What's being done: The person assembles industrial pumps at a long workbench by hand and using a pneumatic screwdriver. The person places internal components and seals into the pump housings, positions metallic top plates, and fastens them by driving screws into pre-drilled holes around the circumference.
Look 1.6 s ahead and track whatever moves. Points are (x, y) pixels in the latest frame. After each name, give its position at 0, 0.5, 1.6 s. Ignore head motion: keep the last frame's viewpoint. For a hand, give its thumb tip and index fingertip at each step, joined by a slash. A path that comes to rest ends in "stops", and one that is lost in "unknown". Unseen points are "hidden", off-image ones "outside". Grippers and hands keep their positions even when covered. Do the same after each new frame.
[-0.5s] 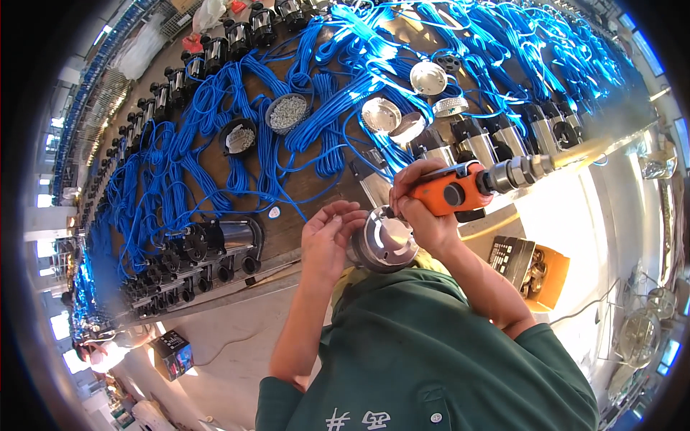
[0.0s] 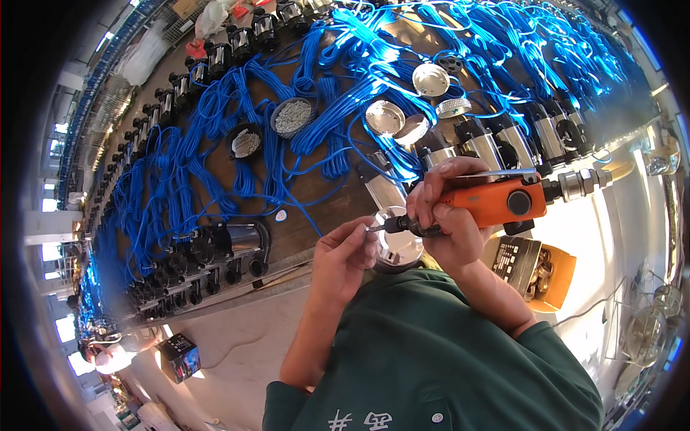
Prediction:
orange pneumatic screwdriver: (491, 201) (507, 208) (530, 155)
left hand: (357, 226)/(370, 220) (374, 237)/(388, 242) (423, 263)/(423, 215)
right hand: (442, 209)/(445, 162) (464, 221)/(472, 183) (513, 145)/(511, 141)

